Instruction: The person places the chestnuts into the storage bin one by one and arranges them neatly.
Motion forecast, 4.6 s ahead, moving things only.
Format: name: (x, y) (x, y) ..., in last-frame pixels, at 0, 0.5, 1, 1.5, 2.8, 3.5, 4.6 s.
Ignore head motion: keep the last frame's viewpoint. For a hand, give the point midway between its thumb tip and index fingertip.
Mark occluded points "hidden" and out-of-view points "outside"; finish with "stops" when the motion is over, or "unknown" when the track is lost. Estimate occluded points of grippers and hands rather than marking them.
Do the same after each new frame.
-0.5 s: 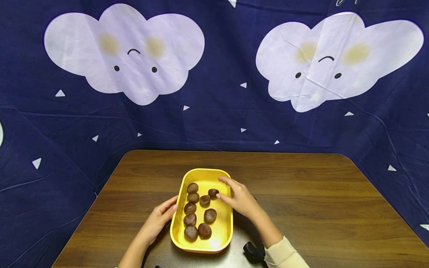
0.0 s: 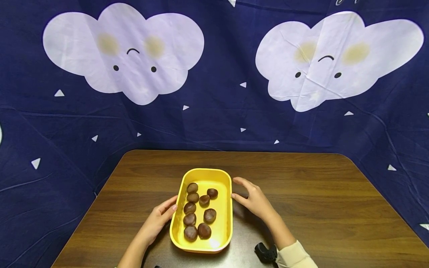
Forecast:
brown chestnut: hidden (252, 198) (251, 201) (251, 202) (238, 188) (214, 192) (199, 210)
right hand: (233, 187) (243, 192) (248, 201) (248, 202) (235, 188) (211, 193) (202, 203)

